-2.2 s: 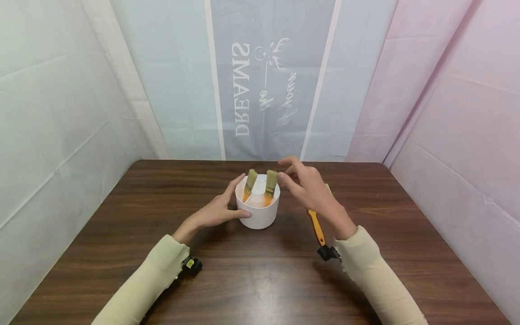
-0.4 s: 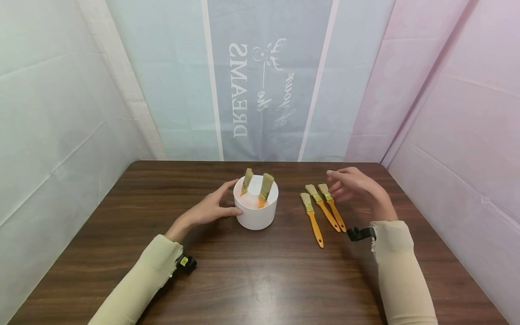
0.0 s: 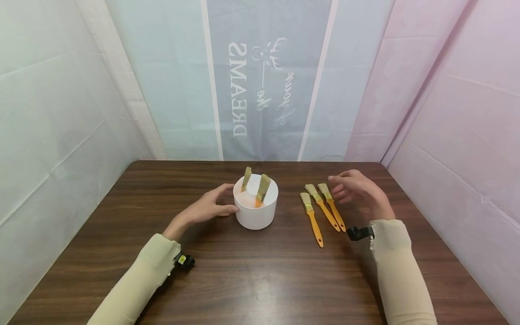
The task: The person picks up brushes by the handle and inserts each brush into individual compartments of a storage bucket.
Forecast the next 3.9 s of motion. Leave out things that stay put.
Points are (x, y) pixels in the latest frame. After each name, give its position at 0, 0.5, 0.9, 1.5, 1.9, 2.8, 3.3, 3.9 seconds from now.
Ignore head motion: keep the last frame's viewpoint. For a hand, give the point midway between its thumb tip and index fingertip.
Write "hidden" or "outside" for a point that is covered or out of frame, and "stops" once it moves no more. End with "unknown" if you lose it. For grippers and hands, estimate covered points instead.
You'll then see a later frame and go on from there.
right hand: (337, 181) (337, 187) (334, 192) (334, 194) (333, 194) (335, 190) (334, 187) (333, 182)

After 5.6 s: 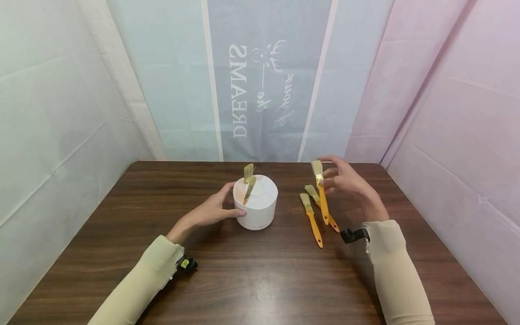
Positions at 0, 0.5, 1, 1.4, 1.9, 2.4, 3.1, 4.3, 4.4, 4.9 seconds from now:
orange-handled paintbrush: (322, 192) (319, 191) (317, 189) (315, 188) (313, 189) (311, 188) (309, 188) (297, 185) (296, 184) (291, 180)
right hand: (325, 171) (321, 168) (319, 167) (317, 166) (315, 166) (314, 165) (312, 165) (303, 162) (303, 162) (301, 157)

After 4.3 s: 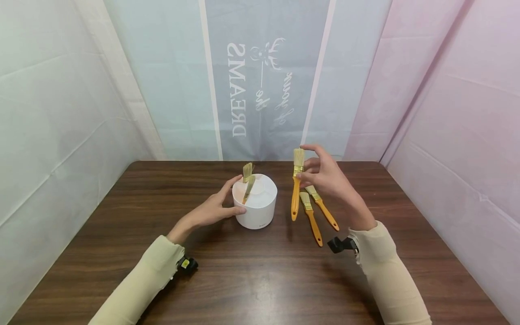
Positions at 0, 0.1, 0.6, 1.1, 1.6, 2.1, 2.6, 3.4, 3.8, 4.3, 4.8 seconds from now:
orange-handled paintbrush: (297, 184) (295, 183) (290, 179) (288, 173) (288, 169) (287, 167) (284, 169) (280, 171) stops
right hand: (302, 161) (302, 160) (300, 156) (300, 152) (302, 149) (301, 148) (296, 150) (289, 155) (286, 157) stops

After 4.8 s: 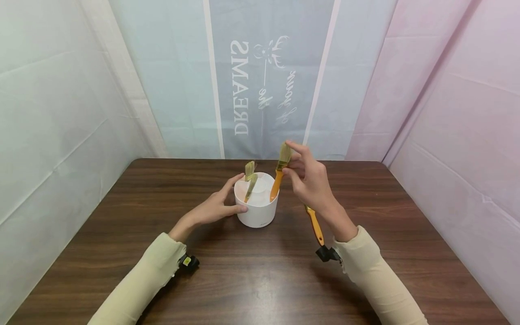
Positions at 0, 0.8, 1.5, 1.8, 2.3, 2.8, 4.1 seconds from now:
orange-handled paintbrush: (279, 172) (277, 173) (277, 175) (276, 176) (276, 176) (274, 177) (273, 180)
right hand: (288, 156) (285, 160) (283, 161) (283, 162) (281, 163) (280, 164) (278, 166)

